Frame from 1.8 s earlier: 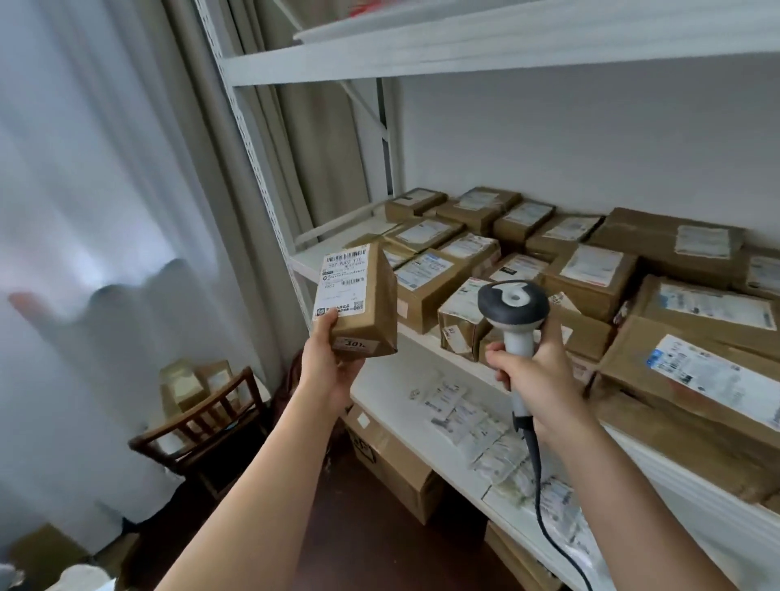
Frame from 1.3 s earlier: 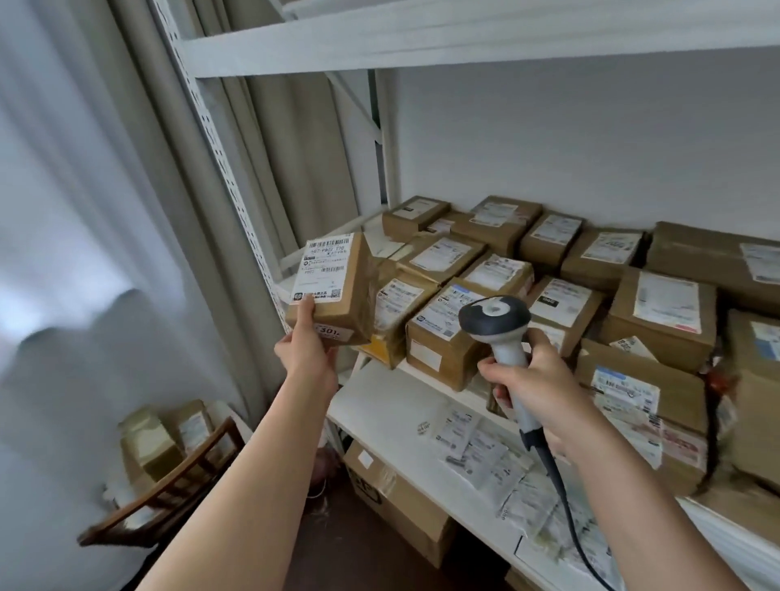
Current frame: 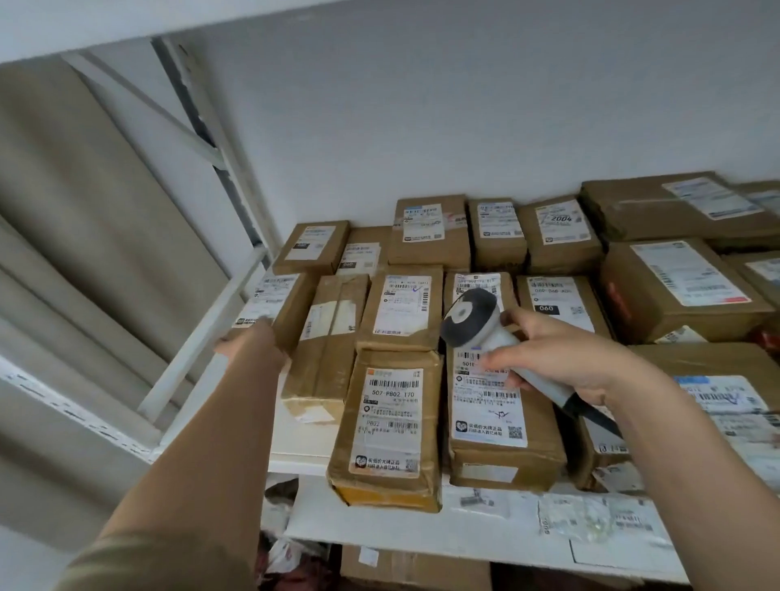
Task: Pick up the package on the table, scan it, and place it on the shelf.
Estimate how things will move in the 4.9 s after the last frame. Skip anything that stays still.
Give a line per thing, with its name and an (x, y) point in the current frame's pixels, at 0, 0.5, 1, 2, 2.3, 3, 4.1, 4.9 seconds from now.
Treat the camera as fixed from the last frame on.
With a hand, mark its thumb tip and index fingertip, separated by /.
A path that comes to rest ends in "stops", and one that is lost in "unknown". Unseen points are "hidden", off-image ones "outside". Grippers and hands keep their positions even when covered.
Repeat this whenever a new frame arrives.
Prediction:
grey and black barcode scanner: (500, 342) (534, 331) outside hidden hidden hidden hidden hidden
brown box with label and number sticker: (273, 308) (290, 286) stops
left hand: (267, 313)/(249, 330) (273, 307)/(267, 316) (520, 260)/(556, 245) unknown
right hand: (475, 363)/(479, 330) (507, 347)/(510, 314) (758, 397)/(758, 341) unknown

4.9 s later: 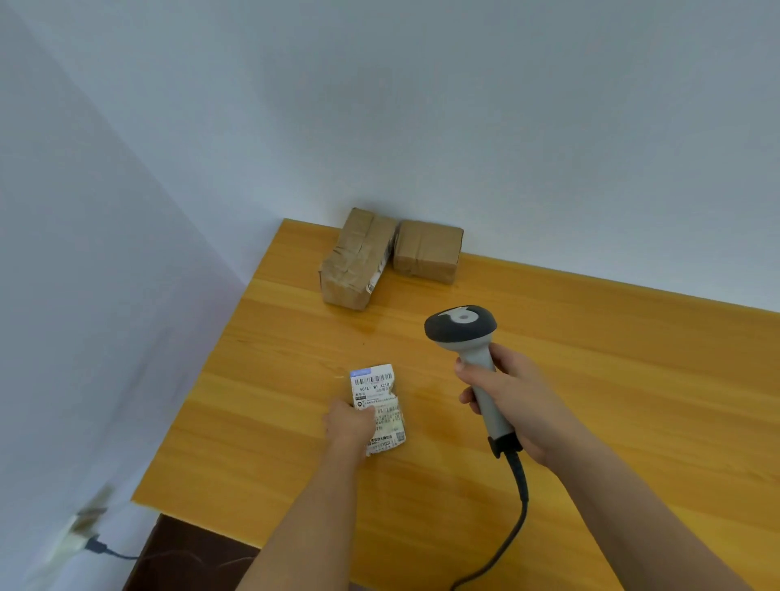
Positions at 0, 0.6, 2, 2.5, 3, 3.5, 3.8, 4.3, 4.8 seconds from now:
grey and black barcode scanner: (475, 359) (470, 369) (669, 420) outside hidden hidden hidden hidden hidden
small flat package covered by a white label: (378, 408) (383, 410) (371, 331) outside hidden hidden hidden hidden hidden
left hand: (371, 409)/(355, 410) (392, 438)/(365, 426) (395, 360)/(382, 342) outside unknown
right hand: (452, 363)/(450, 354) (445, 363)/(441, 358) (649, 425)/(566, 387) outside unknown

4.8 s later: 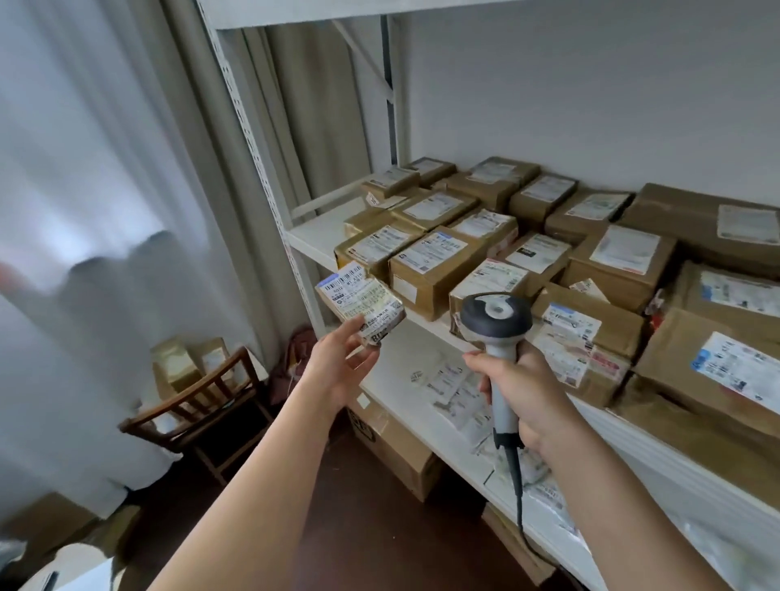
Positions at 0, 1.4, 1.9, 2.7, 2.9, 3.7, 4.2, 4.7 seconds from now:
grey and black barcode scanner: (500, 353) (430, 260) (442, 257) (460, 255) (471, 262) hidden hidden hidden
small flat package covered by a white label: (361, 303) (293, 182) (307, 188) (327, 164) (327, 164) hidden hidden hidden
left hand: (367, 319)/(368, 325) (314, 234)/(303, 231) (320, 241)/(304, 239) (336, 204)/(337, 198) (371, 187)/(378, 182) unknown
right hand: (466, 356)/(472, 352) (401, 265)/(410, 265) (415, 262)/(421, 261) (432, 259)/(439, 258) (443, 262)/(451, 258) unknown

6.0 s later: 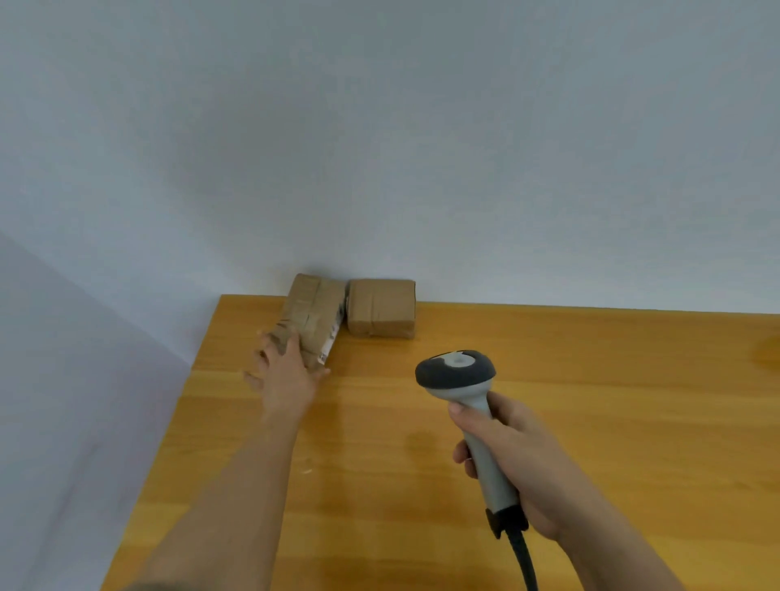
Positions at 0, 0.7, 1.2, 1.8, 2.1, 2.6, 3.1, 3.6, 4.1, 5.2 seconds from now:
grey and black barcode scanner: (474, 417) (469, 429) (472, 451) (478, 451) (483, 443) outside hidden hidden hidden hidden
long crumpled brown box: (311, 319) (349, 418) (344, 434) (343, 431) (341, 434) outside hidden hidden hidden hidden
left hand: (328, 366)/(294, 334) (360, 450)/(329, 454) (361, 468)/(340, 469) (359, 462)/(335, 464) (355, 467)/(339, 466) outside unknown
right hand: (447, 400)/(442, 401) (443, 411)/(437, 417) (442, 434)/(431, 444) (447, 435)/(436, 451) (451, 426)/(437, 437) outside unknown

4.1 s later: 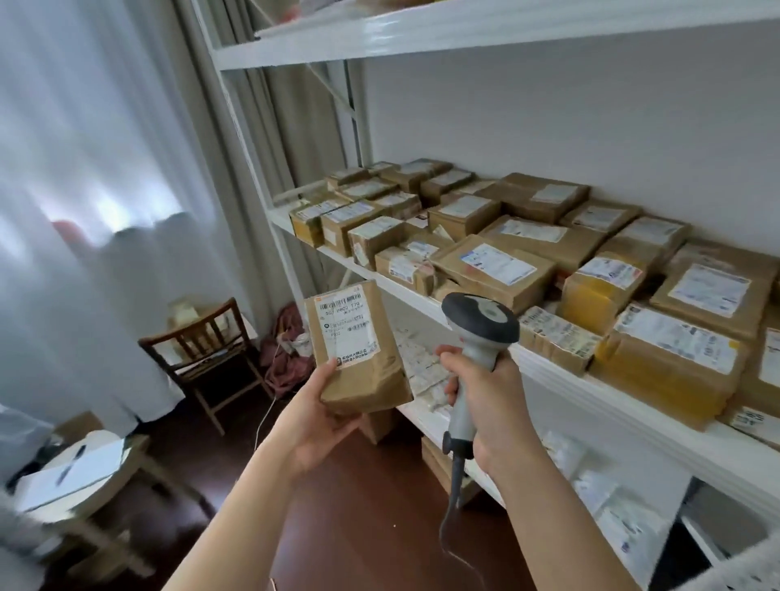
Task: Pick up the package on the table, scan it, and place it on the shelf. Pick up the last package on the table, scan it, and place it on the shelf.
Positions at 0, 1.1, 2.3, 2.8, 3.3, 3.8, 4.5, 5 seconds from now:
grey and black barcode scanner: (477, 358) (291, 220) (322, 203) (323, 205) (324, 205) (324, 203) (398, 282) outside
long crumpled brown box: (357, 347) (237, 207) (281, 168) (287, 181) (302, 166) (291, 158) hidden hidden
left hand: (341, 363)/(352, 365) (230, 222)/(232, 230) (266, 169)/(262, 182) (283, 178)/(274, 195) (297, 178)/(298, 184) (305, 172)/(312, 167) (441, 191)/(436, 195) outside
right hand: (440, 356)/(451, 341) (275, 222)/(283, 218) (309, 207)/(316, 204) (311, 208)/(319, 207) (312, 209)/(319, 207) (312, 206)/(320, 205) (384, 273)/(404, 267) outside

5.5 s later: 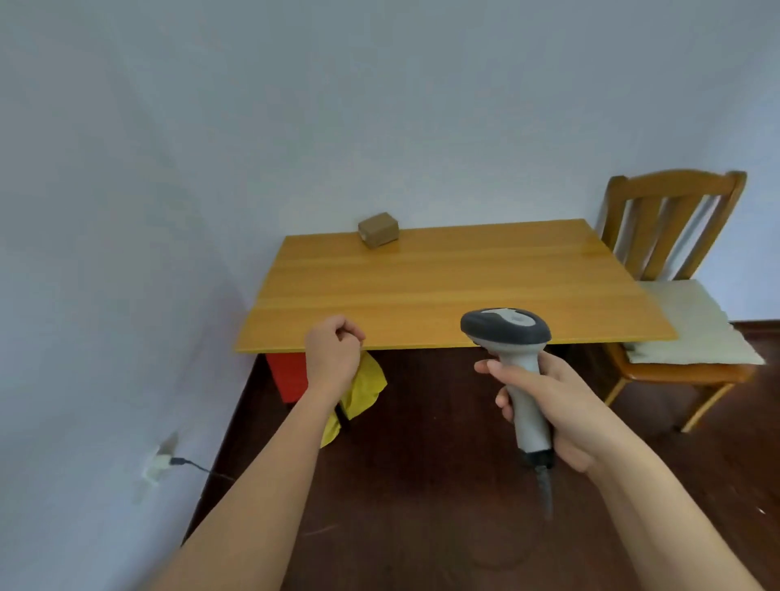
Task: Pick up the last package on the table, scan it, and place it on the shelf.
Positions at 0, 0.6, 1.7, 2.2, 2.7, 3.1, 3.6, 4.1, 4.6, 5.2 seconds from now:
grey and black barcode scanner: (519, 366) (474, 203) (435, 214) (438, 210) (464, 214) (447, 212) (460, 215) (450, 211) (428, 203) (426, 213)
small brown cardboard box: (378, 230) (378, 230) (384, 240) (411, 250) (413, 255) (428, 260) (411, 258) (389, 259) (380, 250) (358, 274)
left hand: (338, 340)/(361, 341) (363, 239)/(375, 236) (376, 239)/(373, 234) (388, 251)/(375, 244) (413, 257)/(411, 240) (404, 242)/(383, 250) (431, 254)/(414, 243) (390, 246)/(396, 254) (367, 245)/(385, 250) (381, 261)/(347, 269)
right hand: (484, 365)/(482, 354) (460, 197)/(459, 198) (426, 212)/(425, 217) (428, 206)/(428, 209) (454, 211)/(453, 215) (437, 207)/(437, 211) (450, 212)/(449, 216) (440, 207)/(440, 211) (417, 197)/(416, 201) (416, 209)/(415, 215)

